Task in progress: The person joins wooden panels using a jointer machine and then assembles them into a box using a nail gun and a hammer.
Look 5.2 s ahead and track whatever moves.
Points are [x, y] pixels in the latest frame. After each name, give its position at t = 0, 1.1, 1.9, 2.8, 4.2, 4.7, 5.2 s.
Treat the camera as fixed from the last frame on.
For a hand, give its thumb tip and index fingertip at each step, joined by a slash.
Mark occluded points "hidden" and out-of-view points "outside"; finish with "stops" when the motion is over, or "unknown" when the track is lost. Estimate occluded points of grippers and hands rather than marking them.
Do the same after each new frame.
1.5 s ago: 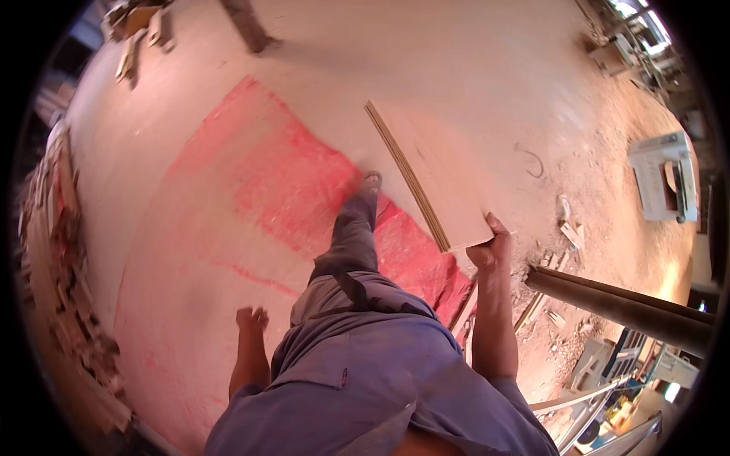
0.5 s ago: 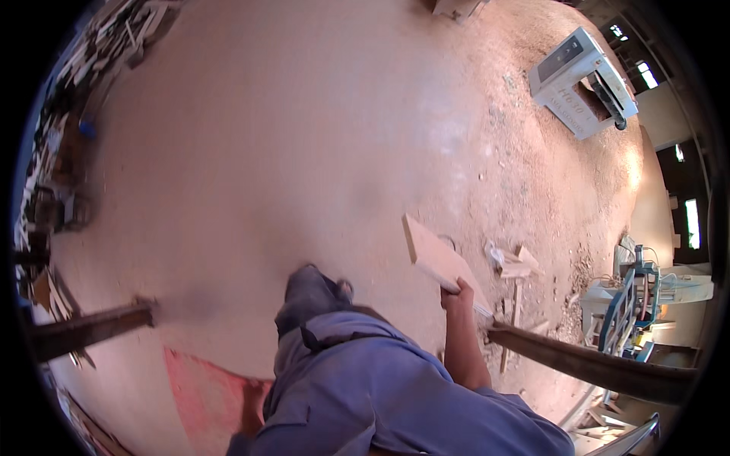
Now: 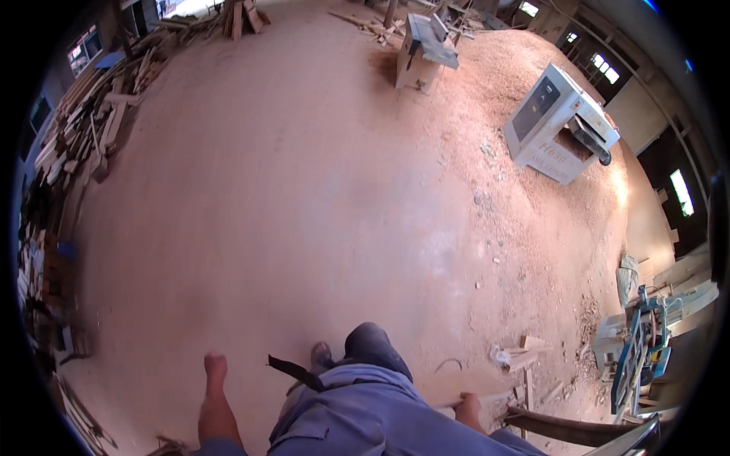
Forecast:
square wooden panel: [470, 401] [454, 60] [452, 29] [460, 38] [448, 26] stops
left hand: [229, 359]/[225, 357] [319, 125]/[317, 128] [372, 61]/[372, 62] [421, 59]/[423, 61] [430, 33]/[428, 30] [445, 31]/[441, 25] [444, 27]/[439, 22]
right hand: [469, 395]/[470, 393] [464, 65]/[470, 68] [451, 35]/[452, 37] [447, 35]/[450, 35] [444, 28]/[446, 27] stops

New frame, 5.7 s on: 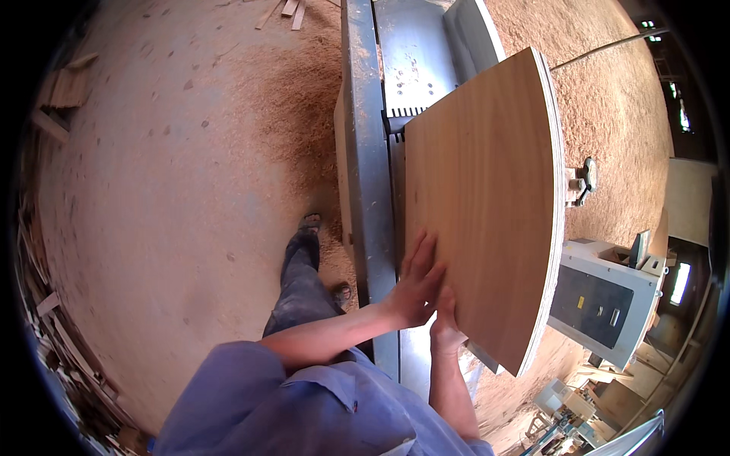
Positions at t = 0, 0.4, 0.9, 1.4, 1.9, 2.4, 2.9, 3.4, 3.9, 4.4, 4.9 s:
square wooden panel: [484, 207] [499, 214] [519, 218] [523, 218] [495, 231] [496, 210] [499, 205] [505, 192] [509, 170] [507, 148] [497, 113]
left hand: [444, 296]/[440, 261] [356, 313]/[356, 320] [375, 329]/[379, 335] [360, 323]/[357, 322] [434, 322]/[437, 302] [460, 294]/[452, 268] [462, 288]/[453, 259] [464, 275]/[456, 248] [464, 256]/[456, 240] [468, 235]/[461, 212] [471, 199]/[463, 168]
right hand: [447, 289]/[462, 276] [450, 312]/[459, 299] [457, 331]/[468, 317] [458, 332]/[466, 321] [437, 316]/[455, 296] [440, 300]/[463, 280] [442, 294]/[463, 273] [447, 282]/[469, 258] [454, 263]/[481, 244] [459, 240]/[486, 220] [460, 194]/[488, 175]

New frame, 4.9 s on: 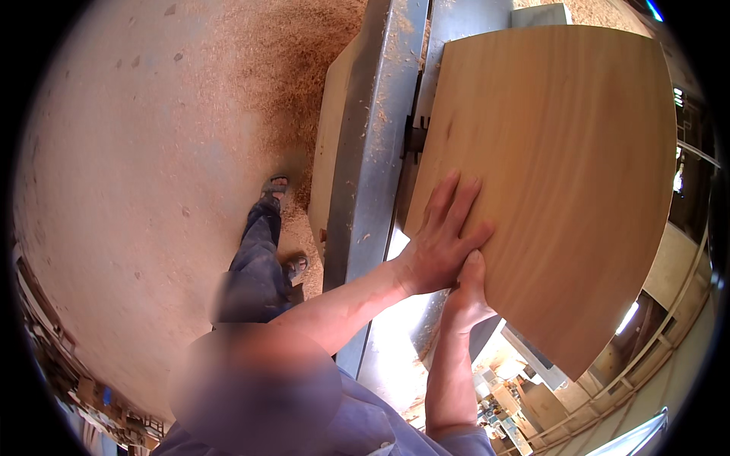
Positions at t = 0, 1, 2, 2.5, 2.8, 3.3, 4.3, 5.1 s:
square wooden panel: [547, 177] [546, 98] [522, 290] [431, 410] [399, 427] [316, 426] [246, 445] outside
left hand: [479, 255]/[488, 229] [508, 176]/[515, 131] [390, 342]/[421, 297] [308, 217]/[313, 218] [313, 201]/[329, 206] [303, 293]/[302, 288] outside/[267, 449] outside
right hand: [473, 256]/[508, 239] [508, 159]/[528, 151] [513, 377]/[510, 359] outside/[438, 455] outside outside [213, 441]/[215, 435] outside

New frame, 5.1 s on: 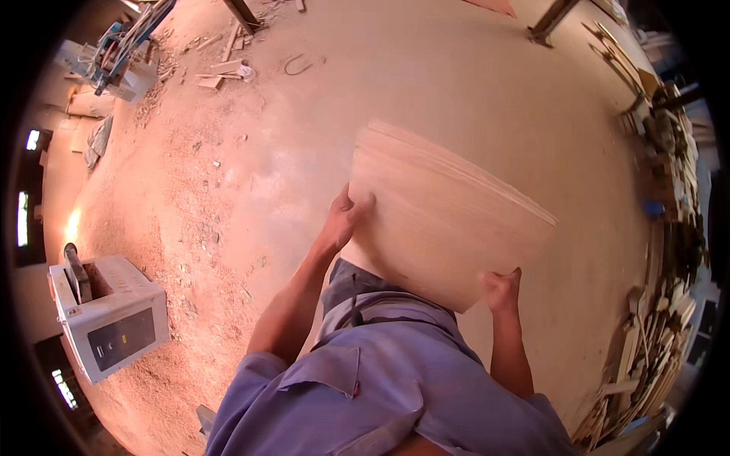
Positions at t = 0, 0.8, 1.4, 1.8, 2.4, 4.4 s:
square wooden panel: [445, 214] outside outside outside outside outside
left hand: [375, 190]/[372, 180] outside outside outside outside outside
right hand: [485, 273]/[487, 258] outside outside outside outside outside

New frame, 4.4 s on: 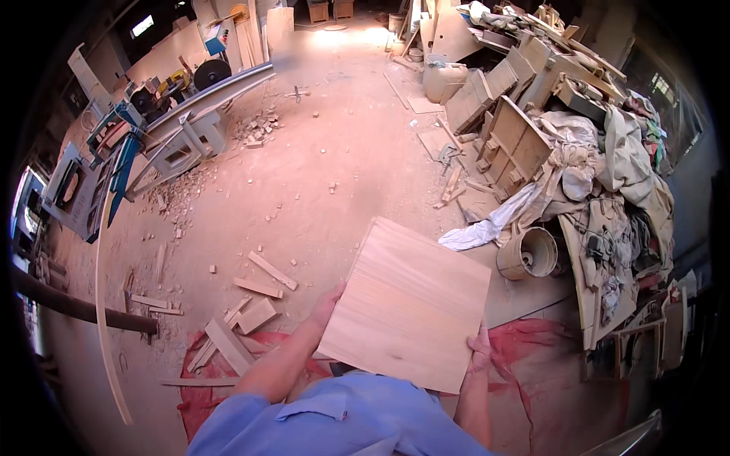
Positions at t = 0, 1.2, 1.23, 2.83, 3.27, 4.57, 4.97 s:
square wooden panel: [408, 304] [382, 69] [383, 66] [397, 18] hidden hidden outside
square wooden panel: hidden [306, 131] [304, 130] [338, 40] [352, 26] [357, 5] [348, 3]
left hand: [339, 279]/[362, 284] [302, 92]/[303, 96] [300, 91]/[301, 95] [341, 20]/[341, 22] [356, 10]/[354, 11] outside outside
right hand: [467, 341]/[476, 307] [395, 68]/[394, 72] [395, 64]/[394, 68] [402, 17]/[404, 18] [394, 14]/[396, 15] outside outside

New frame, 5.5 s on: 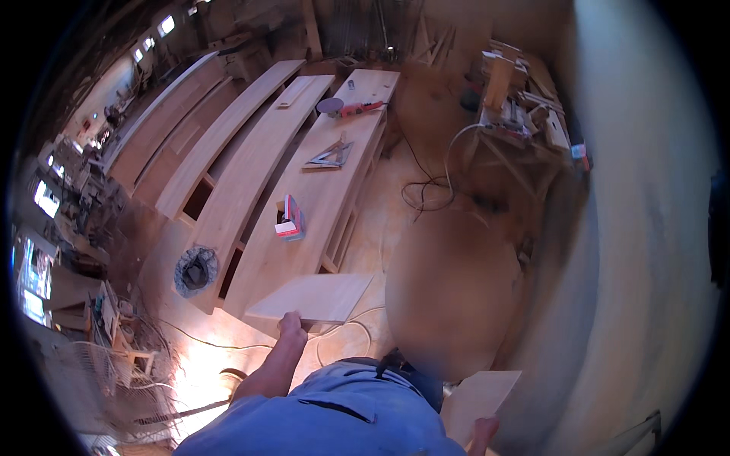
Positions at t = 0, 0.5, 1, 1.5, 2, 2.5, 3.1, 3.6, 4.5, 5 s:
square wooden panel: [479, 405] [483, 334] [484, 237] [451, 130] [452, 74] [469, 47] [503, 40] [537, 50] [506, 54] [515, 64]
square wooden panel: [313, 298] [347, 229] [363, 152] [372, 96] [369, 88] stops
left hand: [299, 310]/[297, 307] [335, 229]/[332, 229] [353, 135]/[353, 136] [367, 77]/[367, 79] [404, 90]/[404, 88] [445, 51]/[448, 49] [481, 25]/[484, 29] [507, 48]/[514, 52] [502, 49]/[515, 48] [501, 48]/[517, 49]
right hand: [481, 420]/[485, 414] [488, 350]/[490, 348] [490, 258]/[490, 258] [459, 136]/[462, 137] [464, 75]/[466, 75] [480, 46]/[483, 51] [495, 53]/[501, 59] [505, 32]/[517, 37] [489, 30]/[496, 30] [483, 48]/[492, 52]

